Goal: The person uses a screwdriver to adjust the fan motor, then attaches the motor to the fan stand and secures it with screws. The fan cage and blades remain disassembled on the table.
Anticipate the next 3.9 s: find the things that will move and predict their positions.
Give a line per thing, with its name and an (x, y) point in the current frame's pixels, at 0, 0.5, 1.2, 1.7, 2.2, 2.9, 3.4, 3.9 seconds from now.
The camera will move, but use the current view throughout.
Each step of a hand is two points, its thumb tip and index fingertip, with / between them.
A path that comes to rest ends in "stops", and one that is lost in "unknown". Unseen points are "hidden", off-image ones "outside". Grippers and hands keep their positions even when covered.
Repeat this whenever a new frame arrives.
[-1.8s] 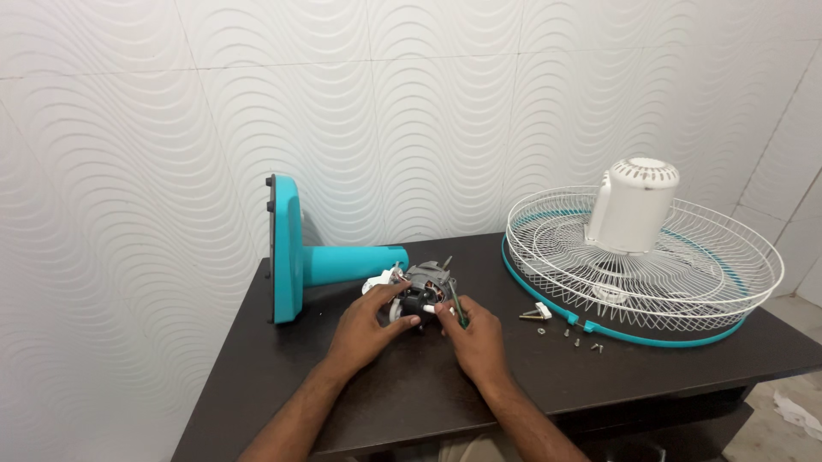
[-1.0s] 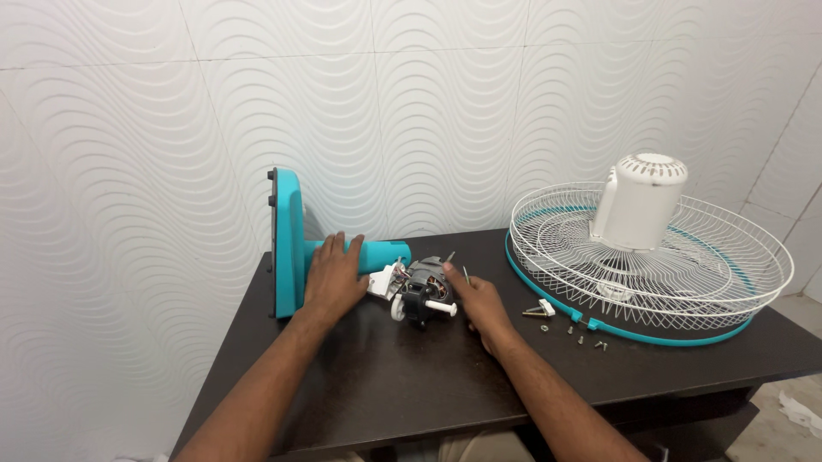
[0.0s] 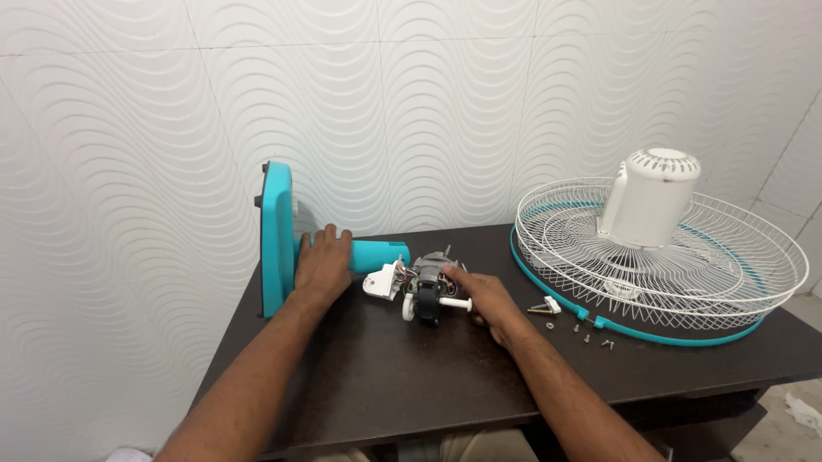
teal fan stand: (303, 254) (280, 255) (256, 255) (260, 258) (263, 257) stops
green screwdriver: (465, 271) hidden hidden (478, 273) (466, 244) (498, 273) (462, 245) hidden
left hand: (349, 274)/(346, 240) (335, 282)/(327, 242) (316, 288)/(308, 242) (325, 288)/(313, 245) (326, 289)/(316, 242) (330, 282)/(316, 243) (324, 288)/(318, 242) (324, 289)/(319, 244)
right hand: (447, 268)/(445, 291) (458, 273)/(451, 286) (463, 269)/(459, 286) (457, 260)/(463, 277) (442, 255)/(467, 265) (482, 298)/(483, 293) (427, 256)/(469, 265) (408, 301)/(439, 266)

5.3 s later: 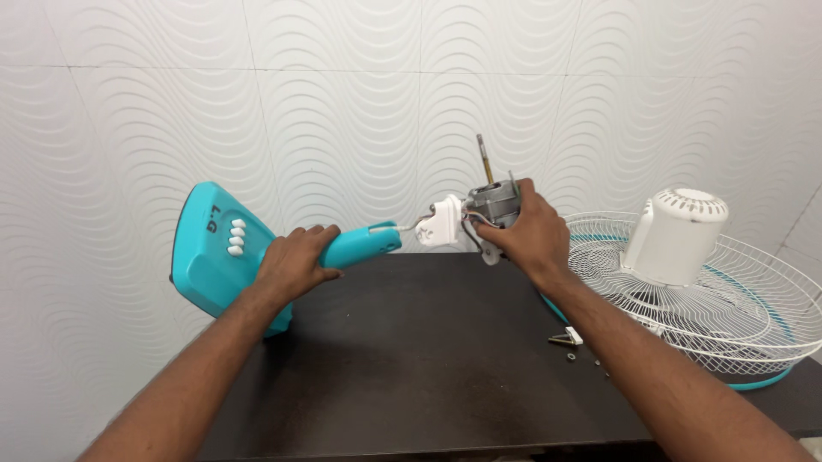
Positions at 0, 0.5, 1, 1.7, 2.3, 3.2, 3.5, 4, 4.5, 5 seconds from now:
teal fan stand: (267, 263) (317, 283) (403, 317) (404, 320) stops
gray fan motor with white bracket: (496, 208) (524, 143) (511, 85) (446, 87) (431, 95) (423, 96) (419, 96) (426, 97) (414, 95) (416, 115)
green screwdriver: (515, 187) (546, 120) hidden hidden hidden hidden hidden hidden hidden hidden
left hand: (341, 277)/(335, 240) (383, 257)/(351, 221) (431, 270)/(390, 231) (402, 200)/(398, 195) (402, 197)/(397, 195) (401, 201)/(387, 185) (400, 187)/(383, 155) (441, 166)/(440, 170) (430, 169)/(432, 168) (435, 187)/(439, 176)
right hand: (476, 227)/(512, 196) (502, 170)/(542, 131) (497, 130)/(527, 54) (453, 146)/(443, 52) (448, 148)/(418, 63) (440, 145)/(401, 68) (438, 145)/(397, 70) (441, 139)/(403, 64) (429, 139)/(394, 63) (432, 165)/(394, 89)

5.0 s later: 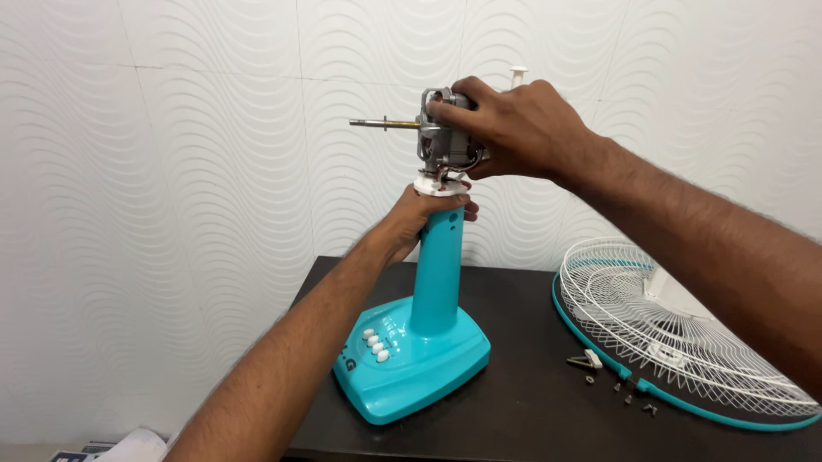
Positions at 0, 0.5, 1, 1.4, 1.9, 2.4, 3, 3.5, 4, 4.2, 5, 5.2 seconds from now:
green screwdriver: hidden hidden hidden (577, 192) (511, 344) (508, 345) (502, 348) (521, 366) stops
small metal nut: (590, 380) (590, 380) (590, 380) (590, 380) (590, 380) (590, 380) (590, 380) (590, 380) (590, 380) (598, 395) (506, 277) (492, 233)
left hand: (464, 201)/(467, 190) (467, 198)/(466, 202) (470, 181)/(459, 170) (458, 181)/(459, 172) (457, 184)/(457, 176) (457, 180)/(457, 173) (457, 184)/(459, 175) (453, 184)/(454, 177) (457, 186)/(458, 178) stops
right hand: (462, 180)/(433, 106) (463, 175)/(435, 102) (467, 178)/(430, 103) (556, 189)/(581, 177) (506, 350)/(516, 346) (505, 350)/(515, 347) (505, 354)/(514, 352) (532, 329)/(537, 324) (594, 397)/(593, 388) (594, 397)/(593, 386) (518, 274)/(508, 273) (498, 228)/(488, 229)

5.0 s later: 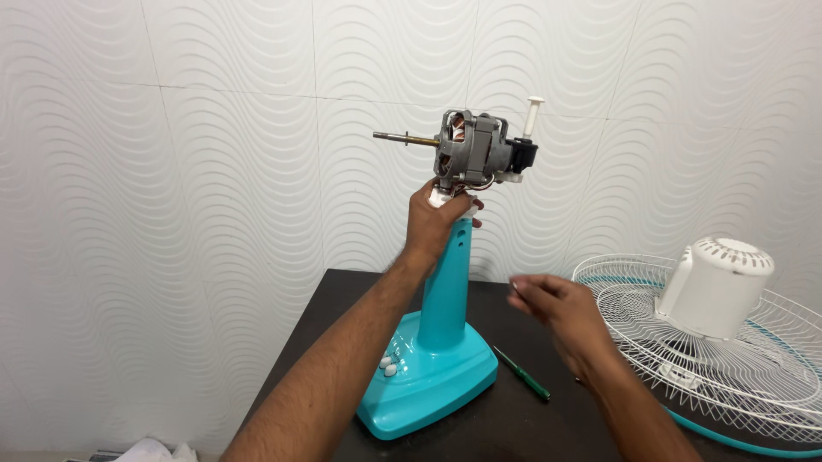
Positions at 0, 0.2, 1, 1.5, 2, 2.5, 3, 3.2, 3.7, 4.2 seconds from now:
small metal nut: (515, 286) (502, 243) (479, 199) hidden hidden hidden (447, 95) (446, 100) (447, 101) hidden
left hand: (470, 197)/(470, 189) (469, 196)/(474, 190) (473, 199)/(476, 204) (472, 201)/(472, 205) (475, 203)/(473, 207) (491, 202)/(457, 167) (384, 96)/(395, 95) (416, 76)/(431, 84) (434, 103)/(442, 108) (408, 133)/(420, 128)
right hand: (526, 285)/(516, 283) (507, 239)/(497, 239) (490, 203)/(483, 195) (606, 70)/(604, 61) (470, 63)/(462, 61) (462, 92)/(454, 89) (450, 95)/(450, 86) (448, 101)/(447, 95) (450, 102)/(453, 97) (433, 93)/(451, 104)

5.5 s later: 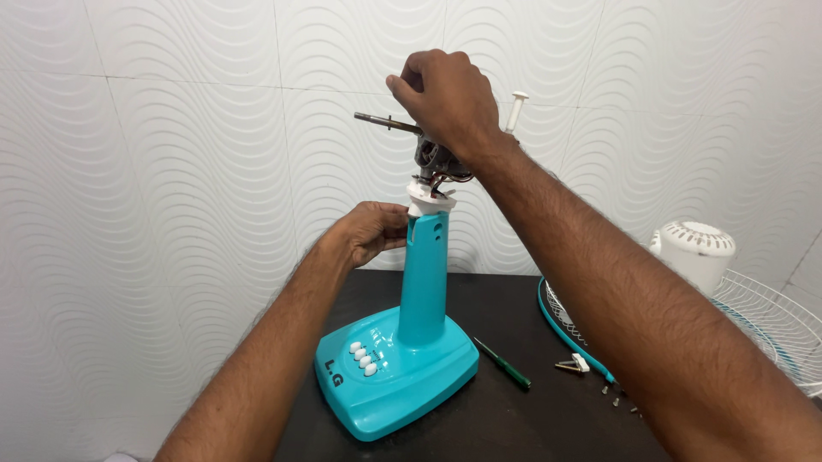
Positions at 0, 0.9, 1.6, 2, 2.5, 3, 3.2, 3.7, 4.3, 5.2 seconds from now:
left hand: (410, 218)/(418, 217) (407, 199)/(415, 217) (434, 233)/(421, 221) (436, 234)/(423, 219) (437, 231)/(425, 220) (439, 228)/(424, 227) (437, 230)/(424, 221) (439, 231)/(424, 217) (441, 201)/(422, 217) (444, 202)/(428, 224)
right hand: (391, 82)/(410, 94) (393, 84)/(409, 92) (371, 174)/(404, 131) (392, 127)/(403, 119) (383, 122)/(394, 120) (379, 136)/(389, 130) (379, 135)/(390, 129) (378, 137)/(391, 129) (386, 142)/(390, 134) (506, 148)/(516, 139)

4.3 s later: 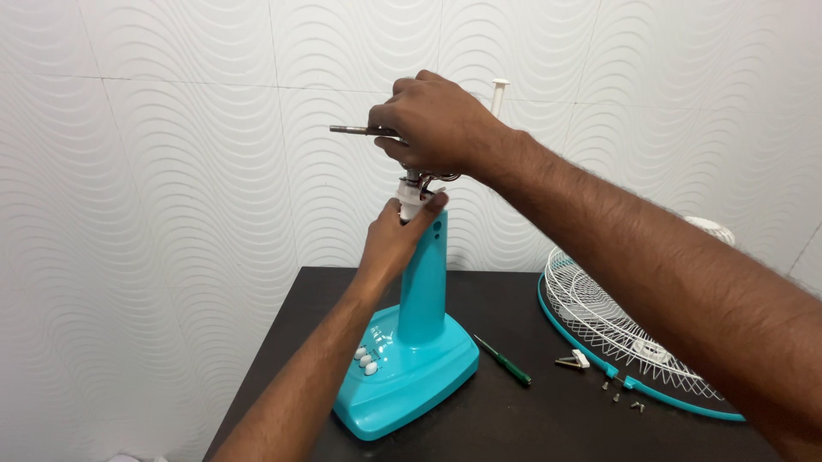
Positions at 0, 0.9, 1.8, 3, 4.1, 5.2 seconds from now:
bolt with white knob: (577, 359) (577, 359) (576, 357) (570, 355) (446, 243) hidden
right hand: (383, 141)/(387, 133) (504, 144)/(514, 135) (583, 380)/(586, 363) (570, 379)/(574, 368) (434, 236)/(431, 225) (420, 230)/(418, 232)

